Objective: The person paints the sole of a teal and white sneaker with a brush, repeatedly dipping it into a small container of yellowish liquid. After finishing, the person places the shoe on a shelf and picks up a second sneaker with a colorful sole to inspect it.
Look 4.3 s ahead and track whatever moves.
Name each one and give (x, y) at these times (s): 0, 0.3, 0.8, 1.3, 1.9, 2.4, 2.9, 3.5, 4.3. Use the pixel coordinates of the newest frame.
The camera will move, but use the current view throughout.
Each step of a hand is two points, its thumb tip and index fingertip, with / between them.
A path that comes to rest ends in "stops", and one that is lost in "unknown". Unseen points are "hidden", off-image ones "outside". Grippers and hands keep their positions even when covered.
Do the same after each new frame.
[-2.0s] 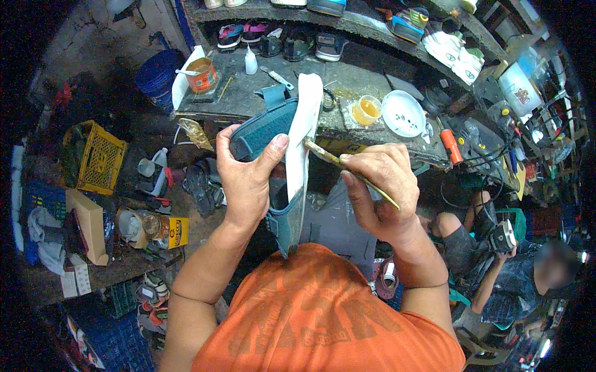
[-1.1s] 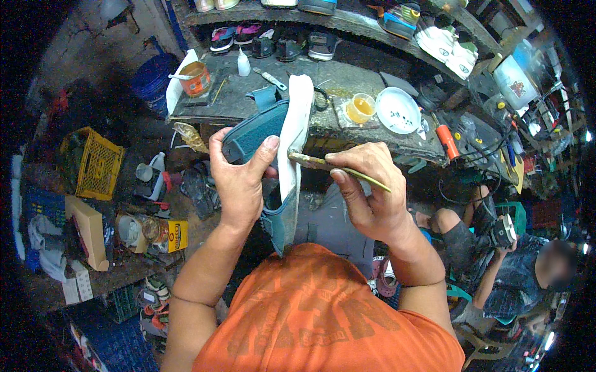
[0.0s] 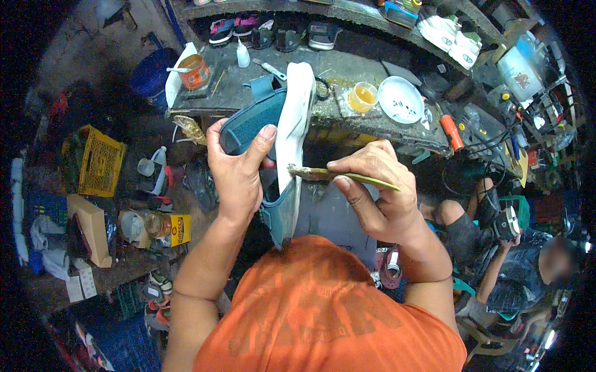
teal sandal with white sole: (279, 146) (279, 146) (285, 156) (287, 164) (285, 168) (278, 167) (224, 158) (212, 157) (240, 152)
glue brush with yellow-green handle: (343, 177) (339, 186) (350, 179) (355, 140) (344, 150) (371, 117) (356, 149) (385, 89) (399, 95)
left hand: (270, 128)/(238, 118) (273, 131)/(237, 119) (262, 125)/(249, 117) (254, 124)/(294, 124) (254, 131)/(293, 129) (242, 137)/(280, 131) (221, 151)/(250, 132) (167, 162)/(202, 134) (203, 135)/(236, 125)
right hand: (336, 181)/(335, 169) (331, 194)/(331, 180) (347, 187)/(344, 174) (356, 148)/(356, 137) (342, 160)/(336, 148) (367, 125)/(368, 114) (320, 172)/(353, 131) (388, 89)/(390, 86) (397, 94)/(397, 91)

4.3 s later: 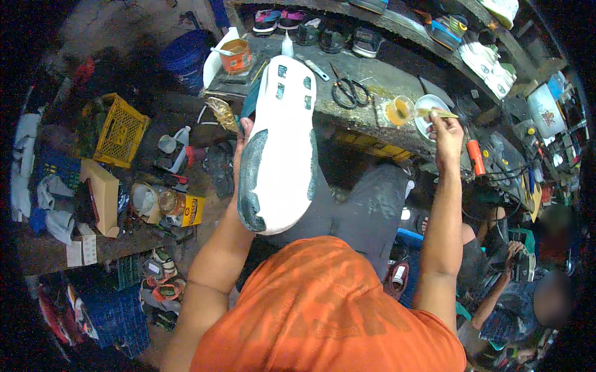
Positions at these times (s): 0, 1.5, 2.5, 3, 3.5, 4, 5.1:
teal sandal with white sole: (279, 144) (320, 125) (317, 125) (312, 120) (312, 120) (306, 123) (326, 133)
glue brush with yellow-green handle: (434, 113) (417, 162) (417, 195) (418, 195) (412, 203) (409, 198) (429, 199)
left hand: (245, 120)/(277, 116) (298, 117)/(259, 77) (302, 113)/(257, 78) (300, 115)/(249, 77) (304, 106)/(254, 71) (297, 99)/(261, 74) (321, 105)/(282, 73)
right hand: (432, 113)/(432, 109) (423, 172)/(428, 154) (411, 201)/(426, 184) (413, 200)/(425, 185) (404, 213)/(419, 196) (401, 206)/(415, 189) (422, 204)/(437, 189)

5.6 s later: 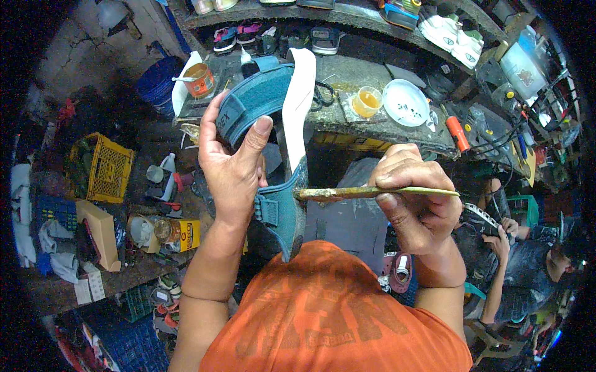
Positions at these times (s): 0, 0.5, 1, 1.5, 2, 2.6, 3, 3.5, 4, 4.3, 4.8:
teal sandal with white sole: (281, 147) (280, 146) (274, 142) (269, 139) (276, 150) (270, 151) (259, 146) (268, 153) (276, 158) (270, 155) (276, 156)
glue brush with yellow-green handle: (376, 193) (379, 200) (377, 212) (367, 235) (366, 175) (368, 152) (388, 95) (391, 93) (323, 159) (321, 210) (325, 180)
left hand: (267, 120)/(233, 96) (265, 115)/(231, 95) (258, 112)/(226, 94) (252, 108)/(220, 94) (240, 110)/(226, 97) (238, 129)/(291, 117) (232, 151)/(245, 130) (245, 148)/(269, 129) (258, 149)/(292, 135) (295, 167)/(290, 138) (287, 160)/(299, 139)
right hand: (368, 202)/(378, 183) (371, 208)/(382, 192) (369, 221)/(382, 208) (363, 240)/(366, 232) (366, 181)/(375, 162) (372, 163)/(380, 150) (391, 96)/(391, 90) (400, 87)/(399, 87) (335, 153)/(328, 144) (329, 214)/(324, 202) (341, 185)/(333, 177)

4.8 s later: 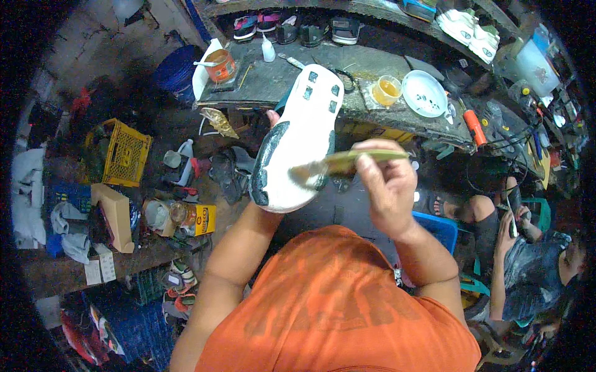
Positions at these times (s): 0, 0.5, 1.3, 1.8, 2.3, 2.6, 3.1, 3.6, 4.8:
teal sandal with white sole: (298, 138) (295, 137) (273, 144) (272, 147) (277, 143) (293, 148) (278, 139) (293, 149) (265, 141)
glue brush with yellow-green handle: (346, 160) (331, 209) (315, 193) (301, 148) (317, 212) (312, 210) (326, 195) (307, 183) (401, 91)
left hand: (309, 140)/(321, 122) (307, 141)/(315, 122) (290, 152)/(276, 127) (246, 133)/(289, 124) (259, 134)/(290, 120) (295, 140)/(313, 123) (307, 147)/(300, 114) (266, 118)/(312, 118) (241, 153)/(259, 141)
right hand: (362, 165)/(354, 158) (340, 202)/(332, 194) (324, 209)/(312, 193) (312, 159)/(299, 144) (323, 221)/(310, 209) (320, 218)/(313, 203) (336, 201)/(333, 188) (322, 195)/(309, 181) (426, 90)/(439, 90)

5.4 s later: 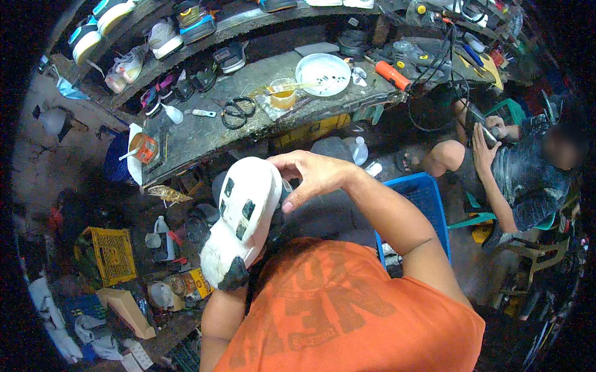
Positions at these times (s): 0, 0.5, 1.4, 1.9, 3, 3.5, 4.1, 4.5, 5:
teal sandal with white sole: (244, 219) (250, 145) (396, 44) outside outside outside outside stops
left hand: (234, 214)/(251, 192) (251, 211)/(237, 174) (258, 163)/(264, 170) (266, 171)/(265, 177) (260, 168)/(263, 177) stops
right hand: (286, 211)/(254, 172) (282, 169)/(287, 146) (424, 107)/(420, 88) (425, 5)/(446, 4) outside outside outside outside outside

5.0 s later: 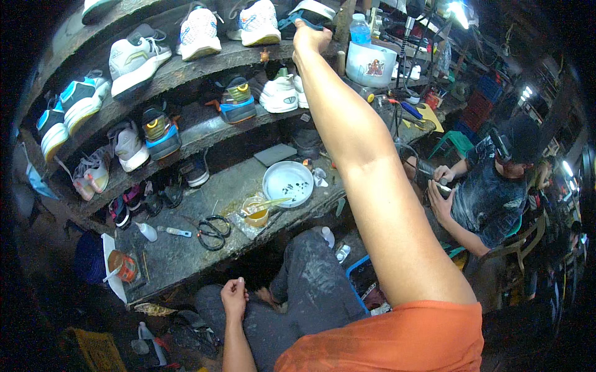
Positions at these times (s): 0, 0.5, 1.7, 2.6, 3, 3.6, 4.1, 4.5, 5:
teal sandal with white sole: (310, 14) (315, 26) (316, 20) (393, 97) (444, 149) (309, 121) (322, 165) (316, 170) (316, 170)
left hand: (242, 278)/(244, 285) (241, 278)/(243, 284) (238, 278)/(242, 284) (236, 281)/(239, 284) (217, 319)/(221, 318) (191, 357)/(190, 357) (174, 337)/(170, 344) (169, 332)/(162, 336) (174, 334)/(171, 342)
right hand: (296, 23)/(320, 29) (310, 36)/(325, 39) (314, 26)/(338, 24) (403, 147)/(424, 133) (422, 176)/(430, 158) (358, 155)/(359, 133) (305, 164)/(304, 148) (296, 167)/(297, 153) (299, 162)/(299, 151)

